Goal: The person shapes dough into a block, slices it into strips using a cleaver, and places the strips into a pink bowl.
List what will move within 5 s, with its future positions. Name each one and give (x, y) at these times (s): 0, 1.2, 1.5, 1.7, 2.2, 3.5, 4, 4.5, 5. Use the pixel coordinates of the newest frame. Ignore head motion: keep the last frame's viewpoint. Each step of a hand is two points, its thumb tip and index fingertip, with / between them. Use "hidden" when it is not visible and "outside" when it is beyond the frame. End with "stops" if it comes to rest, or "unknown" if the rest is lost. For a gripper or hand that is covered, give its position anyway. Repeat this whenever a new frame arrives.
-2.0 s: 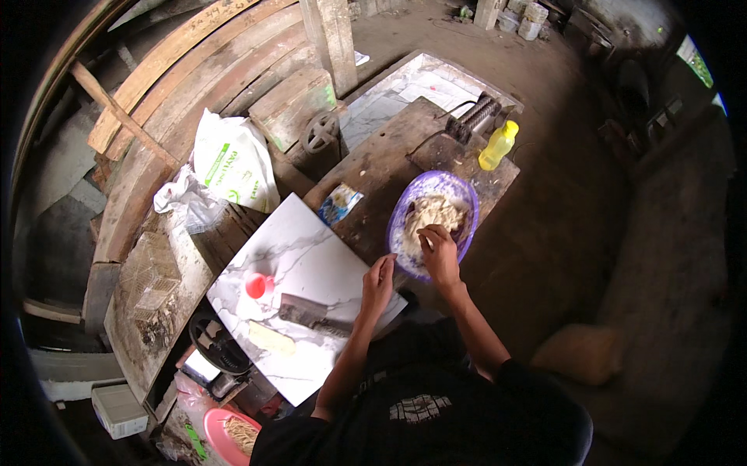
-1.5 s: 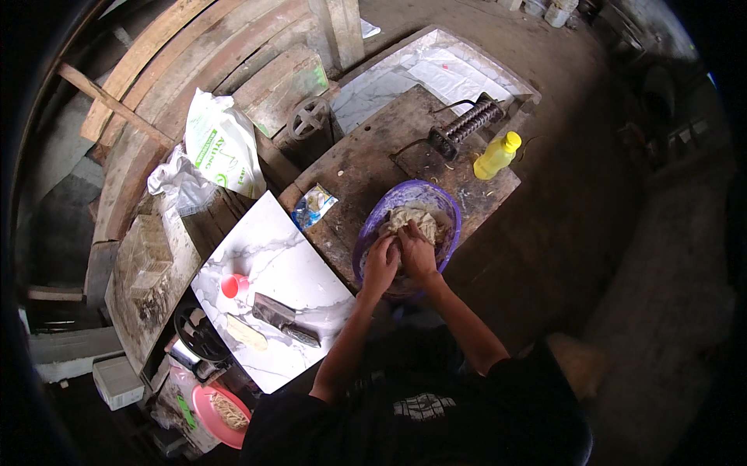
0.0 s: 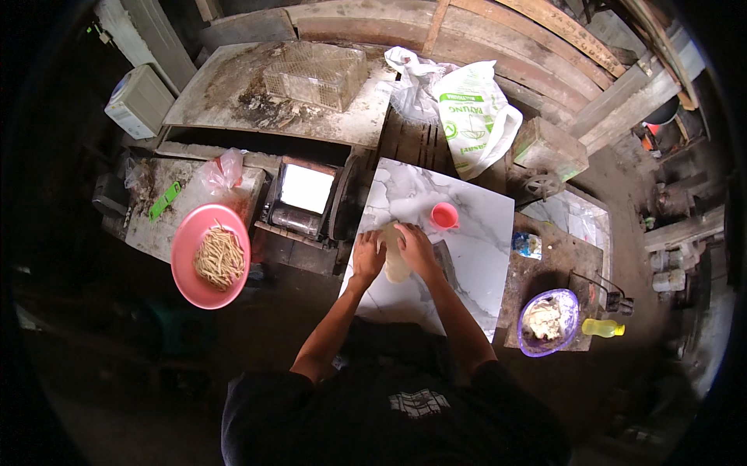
flat pale dough slab: (394, 256) (394, 265) (401, 261) (413, 221) (401, 250) stops
metal cleaver with dark handle: (444, 261) (444, 261) (444, 261) (444, 261) (444, 261) (405, 275) (402, 275) (399, 275) (393, 272)
left hand: (383, 245)/(380, 233) (381, 253)/(380, 244) (387, 251)/(388, 245) (392, 221)/(394, 213) (382, 285)/(388, 279) (379, 296)/(378, 279) (390, 302)/(391, 287) (390, 300)/(393, 284) (384, 298)/(387, 284)
right hand: (401, 244)/(397, 231) (383, 249)/(384, 248) (394, 246)/(395, 244) (405, 218)/(404, 214) (397, 292)/(391, 284) (408, 281)/(411, 275) (416, 278)/(419, 274) (412, 278)/(415, 274) (403, 277)/(405, 269)

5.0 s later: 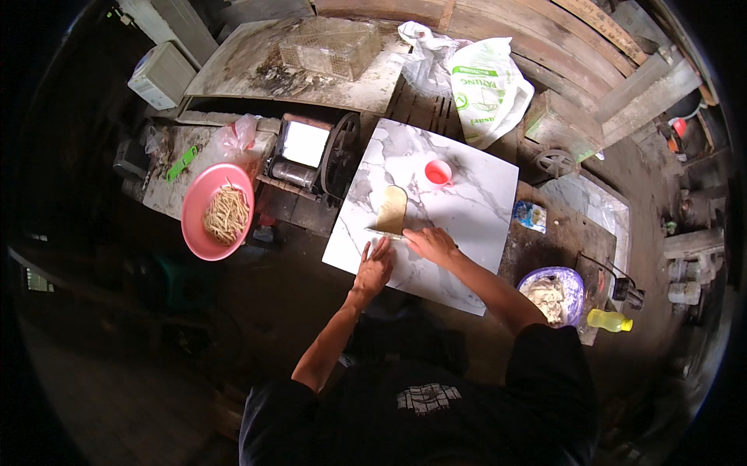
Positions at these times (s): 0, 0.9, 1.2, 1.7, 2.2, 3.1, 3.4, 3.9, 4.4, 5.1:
metal cleaver with dark handle: (391, 235) (453, 241) (449, 225) (447, 231) (439, 222) (439, 222) (437, 223) (424, 234) (390, 218) (389, 220)
small dough scrap: hidden hidden hidden (398, 243) (437, 238) hidden hidden hidden hidden hidden
left hand: (388, 268)/(391, 254) (402, 250)/(403, 237) (393, 247)/(398, 242) (401, 250)/(404, 243) (436, 249)/(437, 228) (450, 271)/(457, 259) (403, 250)/(407, 239) (379, 240)/(383, 215) (392, 235)/(395, 214) (392, 245)/(396, 221)
right hand: (408, 247)/(411, 240) (444, 259)/(450, 260) (437, 253)/(446, 245) (438, 261)/(445, 251) (438, 258)/(443, 242) (457, 271)/(462, 262) (423, 256)/(432, 238) (415, 268)/(430, 257) (387, 250)/(400, 237) (387, 251)/(395, 244)

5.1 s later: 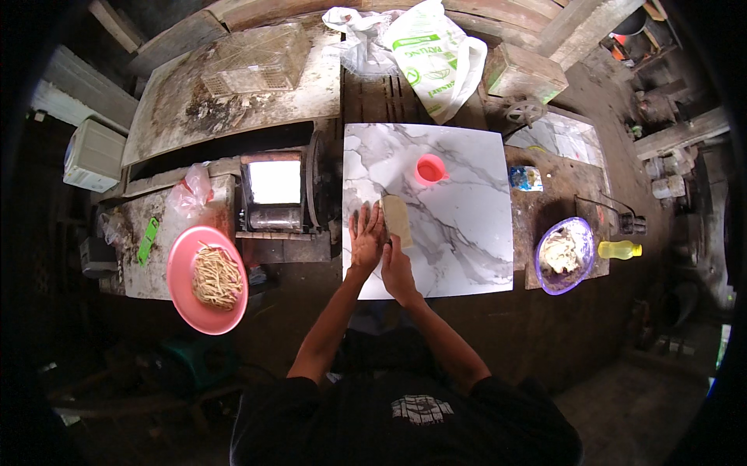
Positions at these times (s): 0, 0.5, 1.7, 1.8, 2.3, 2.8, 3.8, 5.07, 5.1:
metal cleaver with dark handle: (385, 226) (386, 225) (390, 233) (398, 230) (428, 222) (431, 217) (424, 211) (371, 216) (371, 216)
left hand: (385, 240)/(381, 215) (377, 230)/(375, 206) (375, 238)/(371, 220) (380, 238)/(374, 219) (369, 235)/(369, 227) (363, 226)/(360, 216) (363, 209)/(361, 204) (466, 246)/(466, 236) (461, 245)/(461, 235)
right hand: (385, 249)/(390, 239) (385, 250)/(389, 240) (392, 262)/(393, 254) (399, 262)/(402, 253) (419, 254)/(430, 243) (420, 250)/(431, 237) (409, 244)/(413, 227) (466, 246)/(468, 231) (461, 246)/(462, 231)

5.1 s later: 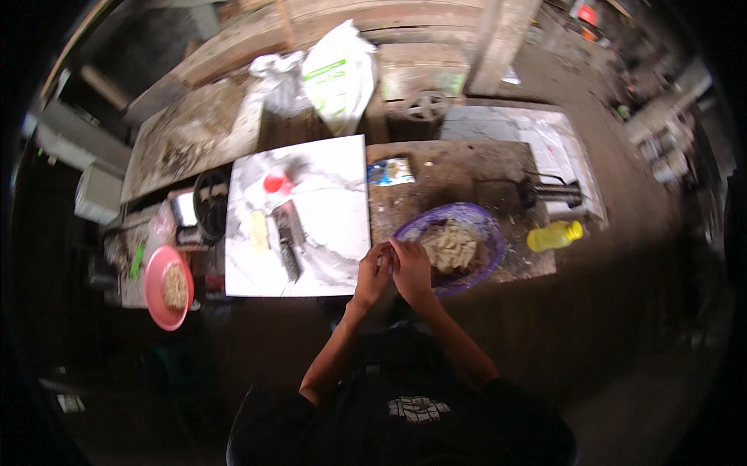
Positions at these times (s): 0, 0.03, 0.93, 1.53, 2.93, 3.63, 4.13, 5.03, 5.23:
flat pale dough slab: (259, 231) (259, 231) (281, 227) hidden (296, 231) stops
metal cleaver with dark handle: (288, 235) (288, 235) (329, 238) (298, 234) (297, 233) (300, 243) (301, 240) (299, 229) (298, 231)
left hand: (388, 259)/(390, 249) (382, 258)/(385, 248) (324, 243)/(317, 222) (323, 250)/(317, 228) (321, 246)/(315, 222) (320, 248)/(315, 220) (319, 238)/(317, 217) (321, 255)/(317, 224) (315, 249)/(313, 222)
right hand: (395, 259)/(394, 244) (388, 259)/(385, 243) (347, 278)/(355, 256) (312, 263)/(323, 251) (311, 259)/(321, 249) (314, 276)/(322, 262) (315, 275)/(324, 261) (311, 258)/(322, 249) (310, 260)/(321, 250)

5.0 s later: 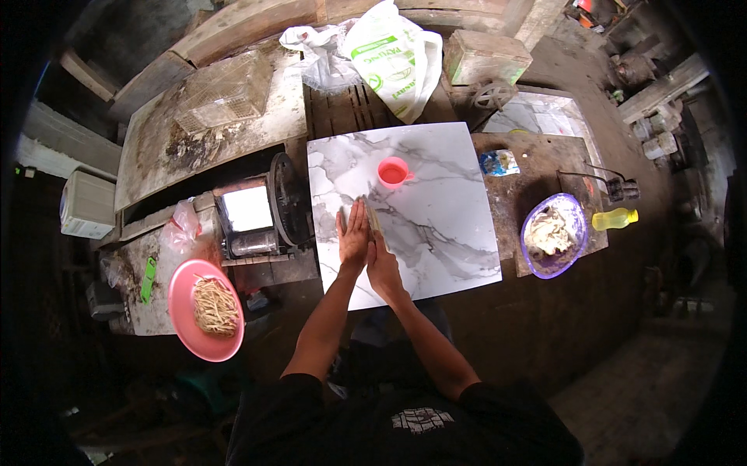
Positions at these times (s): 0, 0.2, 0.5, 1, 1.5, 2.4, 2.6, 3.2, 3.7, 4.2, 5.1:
metal cleaver with dark handle: (370, 220) (368, 222) (373, 228) (377, 240) (376, 224) (368, 219) (368, 222) (377, 244) (379, 222) (370, 216) (375, 239)
left hand: (369, 244)/(363, 212) (362, 239)/(358, 210) (371, 236)/(364, 207) (369, 231)/(365, 203) (371, 230)/(366, 206) (369, 240)/(363, 207) (366, 233)/(362, 206) (371, 227)/(366, 202) (369, 226)/(364, 204) (370, 237)/(364, 209) (366, 229)/(362, 206)
right hand: (370, 249)/(377, 238) (369, 252)/(376, 239) (373, 261)/(380, 246) (377, 276)/(383, 260) (377, 252)/(381, 239) (372, 246)/(377, 233) (372, 251)/(377, 240) (378, 274)/(383, 260) (380, 247)/(383, 237) (371, 237)/(375, 225) (374, 270)/(380, 255)

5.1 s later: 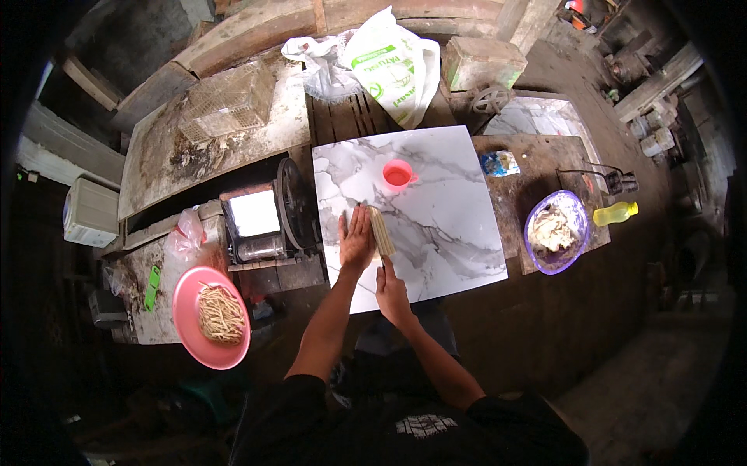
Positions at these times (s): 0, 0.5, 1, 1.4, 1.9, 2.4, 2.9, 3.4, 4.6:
metal cleaver with dark handle: (379, 245) (386, 241) (369, 222) (369, 224) (371, 233) (385, 254) (369, 218) (369, 233) (374, 222)
right hand: (378, 276)/(384, 261) (387, 272)/(392, 259) (373, 244)/(377, 235) (371, 250)/(377, 238) (374, 265)/(379, 253) (388, 285)/(393, 272) (374, 245)/(377, 234) (371, 255)/(376, 244) (378, 247)/(381, 237)

